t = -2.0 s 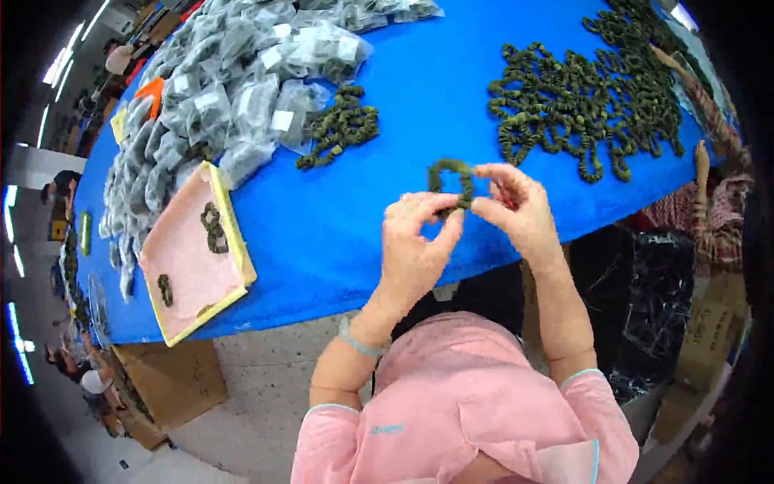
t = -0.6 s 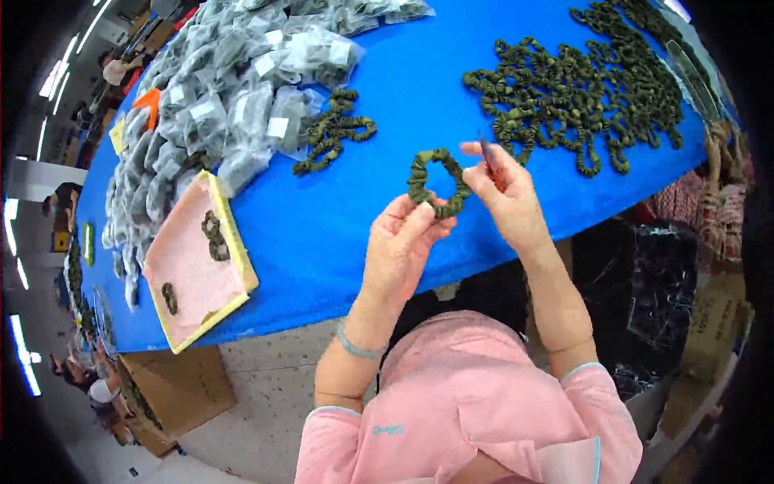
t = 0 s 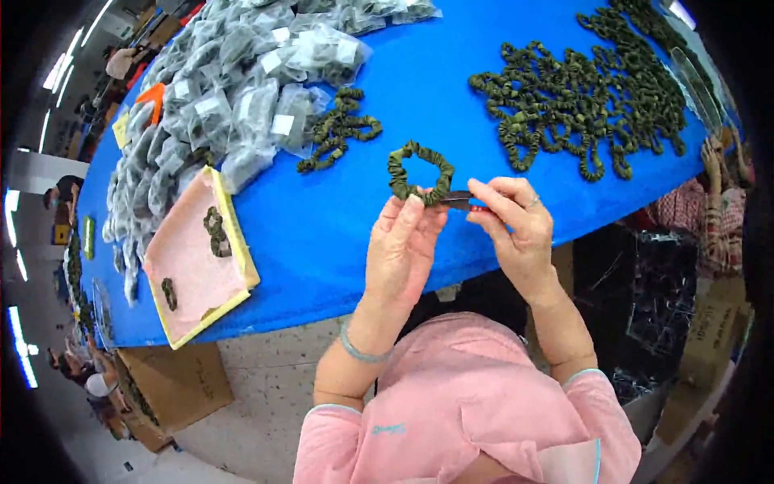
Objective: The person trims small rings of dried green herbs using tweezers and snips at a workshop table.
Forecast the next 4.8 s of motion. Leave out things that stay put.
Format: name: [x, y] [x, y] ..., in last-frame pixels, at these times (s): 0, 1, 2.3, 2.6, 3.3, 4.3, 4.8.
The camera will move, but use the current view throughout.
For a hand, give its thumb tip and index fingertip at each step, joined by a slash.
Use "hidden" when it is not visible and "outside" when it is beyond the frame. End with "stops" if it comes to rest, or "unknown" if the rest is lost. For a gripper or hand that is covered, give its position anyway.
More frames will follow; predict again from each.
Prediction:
red-handled thread snips: [467, 202] [495, 192] [475, 208] [472, 207] [472, 206] [507, 188] [502, 174]
dark green ruffled ring: [420, 174] [418, 176] [454, 217] [454, 216] [449, 211] hidden hidden
dark green ruffled ring: [322, 157] [322, 157] [322, 157] [322, 157] [322, 157] [408, 183] [471, 216]
left hand: [411, 202]/[416, 190] [423, 210]/[415, 190] [434, 218]/[438, 201] [436, 219]/[439, 201] [451, 226]/[444, 204] [396, 187]/[402, 174] [446, 231]/[459, 211]
right hand: [470, 215]/[470, 186] [485, 199]/[485, 178] [474, 221]/[473, 192] [475, 219]/[475, 194] [476, 219]/[477, 193] [483, 195]/[484, 167] [476, 188]/[470, 185]

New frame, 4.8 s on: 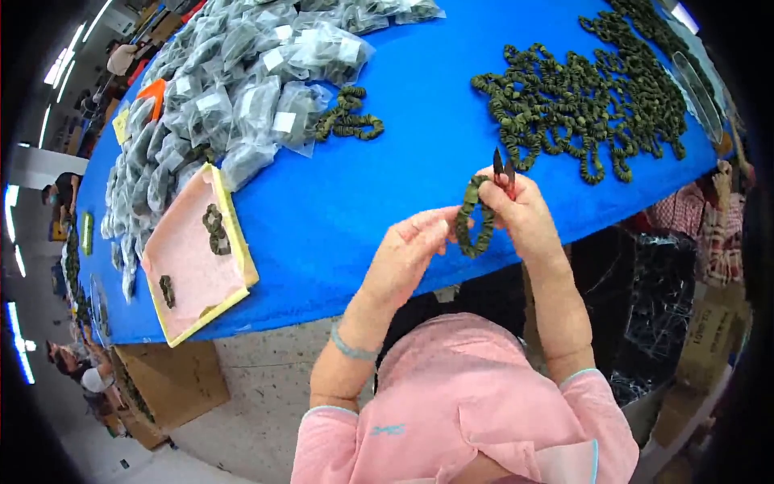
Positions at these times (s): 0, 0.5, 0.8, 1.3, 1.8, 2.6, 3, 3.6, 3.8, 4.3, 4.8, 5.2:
red-handled thread snips: [504, 175] [507, 193] [481, 214] [494, 209] [480, 219] [469, 219] [489, 206] [513, 190] [516, 194] [474, 203] [498, 195] [503, 216]
dark green ruffled ring: [474, 217] [465, 207] [459, 203] [442, 200] [417, 195] [424, 203] [487, 166] [589, 174] stops
dark green ruffled ring: [362, 127] [362, 127] [362, 127] [362, 127] [362, 127] [362, 127] [362, 127] [378, 137] [392, 148] [422, 192] [446, 207] [449, 239]
left hand: [448, 232]/[461, 212] [445, 224]/[457, 207] [435, 221]/[451, 207] [445, 227]/[445, 211] [438, 230]/[429, 220] [438, 234]/[432, 224] [442, 198]/[441, 184] [391, 152]/[383, 140] [393, 160]/[392, 151] [429, 218]/[429, 204] [442, 227]/[435, 208] [440, 221]/[439, 201]
right hand: [478, 188]/[473, 186] [481, 193]/[483, 172] [479, 225]/[478, 194] [485, 223]/[486, 195] [480, 229]/[479, 203] [475, 227]/[473, 204] [498, 163]/[500, 150] [485, 190]/[488, 160] [488, 195]/[491, 165] [475, 219]/[476, 190] [472, 217]/[474, 192] [470, 223]/[478, 212]

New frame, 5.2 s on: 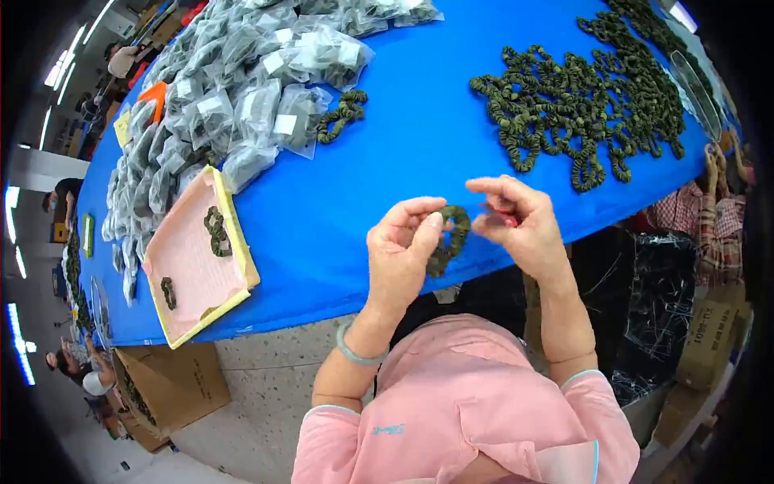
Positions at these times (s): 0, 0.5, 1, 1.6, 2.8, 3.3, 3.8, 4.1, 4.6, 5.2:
red-handled thread snips: [502, 217] [500, 204] [477, 216] [502, 188] hidden [466, 215] [466, 213] [464, 214] [500, 197] [501, 205]
dark green ruffled ring: [447, 238] [471, 241] [452, 217] [451, 213] hidden hidden hidden hidden hidden hidden
dark green ruffled ring: [333, 125] [333, 125] [333, 125] [333, 125] [452, 213] [427, 198] [416, 199] [416, 201] [449, 186] hidden
dark green ruffled ring: [352, 103] [352, 103] [352, 103] [352, 103] [352, 103] [352, 103] [352, 103] [352, 103] [352, 103] [435, 131]
left hand: [439, 222]/[438, 202] [455, 241]/[464, 233] [435, 223]/[442, 215] [429, 213]/[441, 207] [435, 217]/[443, 201] [440, 226]/[425, 206] [444, 229]/[422, 218] [440, 226]/[425, 217] [456, 209]/[453, 194] [419, 135]/[424, 126]
right hand: [468, 224]/[476, 212] [469, 231]/[467, 220] [477, 230]/[477, 202] [470, 219]/[475, 200] [462, 209]/[460, 190] [469, 226]/[469, 200] [468, 226]/[470, 200] [466, 228]/[466, 199] [465, 209]/[468, 196] [500, 177]/[505, 152]

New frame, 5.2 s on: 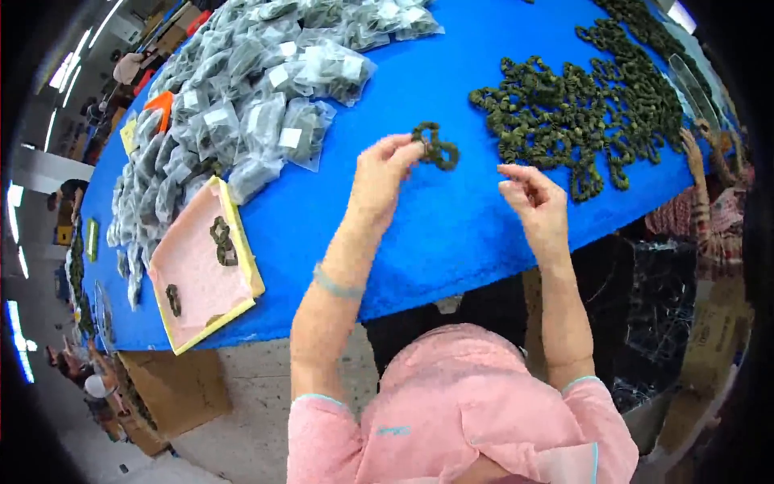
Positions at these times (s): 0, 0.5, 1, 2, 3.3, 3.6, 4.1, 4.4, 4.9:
red-handled thread snips: [498, 218] [498, 224] [469, 242] [475, 229] [500, 238] [489, 234] [481, 229] [475, 233] hidden
dark green ruffled ring: [434, 146] [465, 222] [456, 226] [453, 226] [447, 219] [442, 235] [430, 234] [449, 237] [496, 198]
left hand: [419, 150]/[424, 141] [448, 217]/[450, 200] [446, 221]/[446, 209] [443, 238]/[444, 218] [450, 246]/[453, 232] [453, 254]/[449, 240] [440, 248]/[435, 236] [442, 247]/[441, 236] [456, 233]/[454, 213]
right hand: [498, 190]/[503, 166] [471, 232]/[470, 206] [468, 247]/[464, 225] [467, 242]/[465, 211] [467, 248]/[463, 225] [466, 245]/[467, 222] [471, 247]/[474, 213] [464, 247]/[467, 215] [493, 202]/[497, 195]

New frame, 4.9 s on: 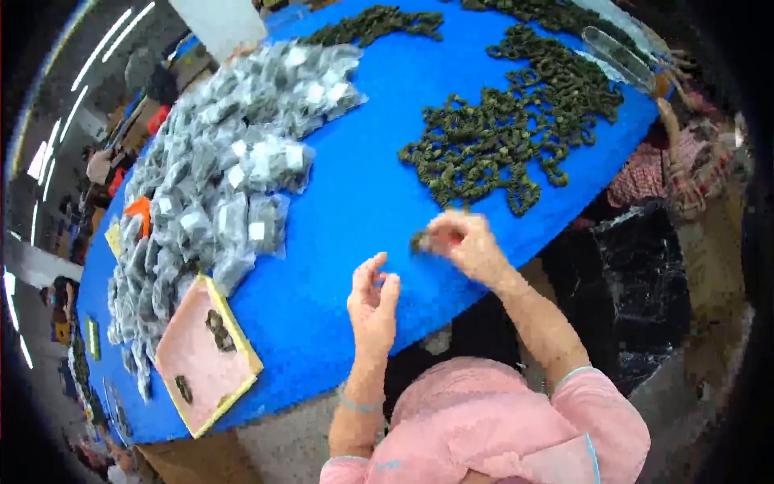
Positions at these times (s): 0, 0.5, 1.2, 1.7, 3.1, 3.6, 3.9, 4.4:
bunch of clear plastic packets: [317, 82] [317, 82] [317, 82] [268, 96] [275, 62] stops
left hand: [401, 281]/[396, 265] [407, 294]/[384, 265] [360, 90]/[332, 72] [307, 113]/[288, 98] [382, 142]/[354, 122] [427, 158]/[397, 141] [392, 106]/[365, 90] [355, 54]/[343, 59]
right hand: [427, 246]/[428, 239] [470, 207]/[464, 188] [367, 36]/[369, 32] [283, 81]/[278, 77] [488, 117]/[473, 101] [563, 111]/[564, 98] [544, 81]/[546, 73] [435, 14]/[434, 6]

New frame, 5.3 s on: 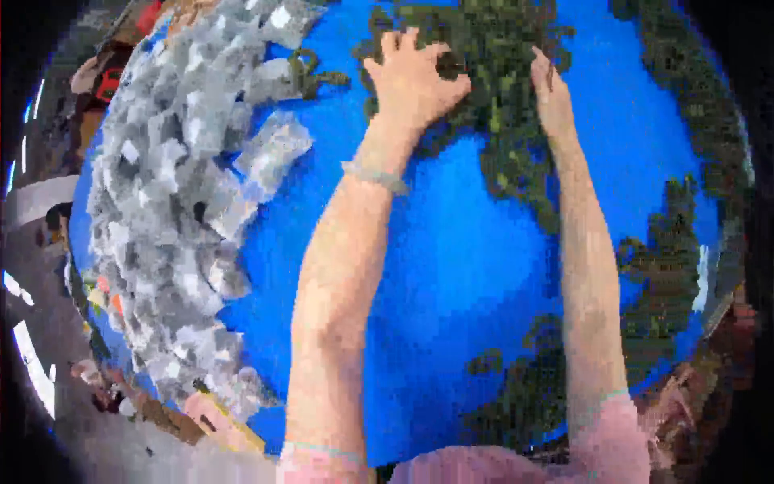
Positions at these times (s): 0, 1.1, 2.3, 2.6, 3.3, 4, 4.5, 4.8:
heap of dark green rings: [478, 73] [347, 328] [359, 334] [359, 334] [359, 334] [359, 334] [326, 348] [305, 358]
left hand: [460, 78]/[438, 49] [285, 345]/[263, 317] [395, 81]/[369, 37] [328, 225]/[330, 203] outside [378, 193]/[378, 177] [287, 414]/[279, 404] [287, 444]/[273, 436]
right hand: [532, 66]/[529, 49] [406, 371]/[392, 350] [432, 47]/[419, 37] [469, 66]/[455, 57] [482, 11]/outside [373, 113]/[363, 93] [390, 267]/[395, 239] [325, 339]/[326, 310]

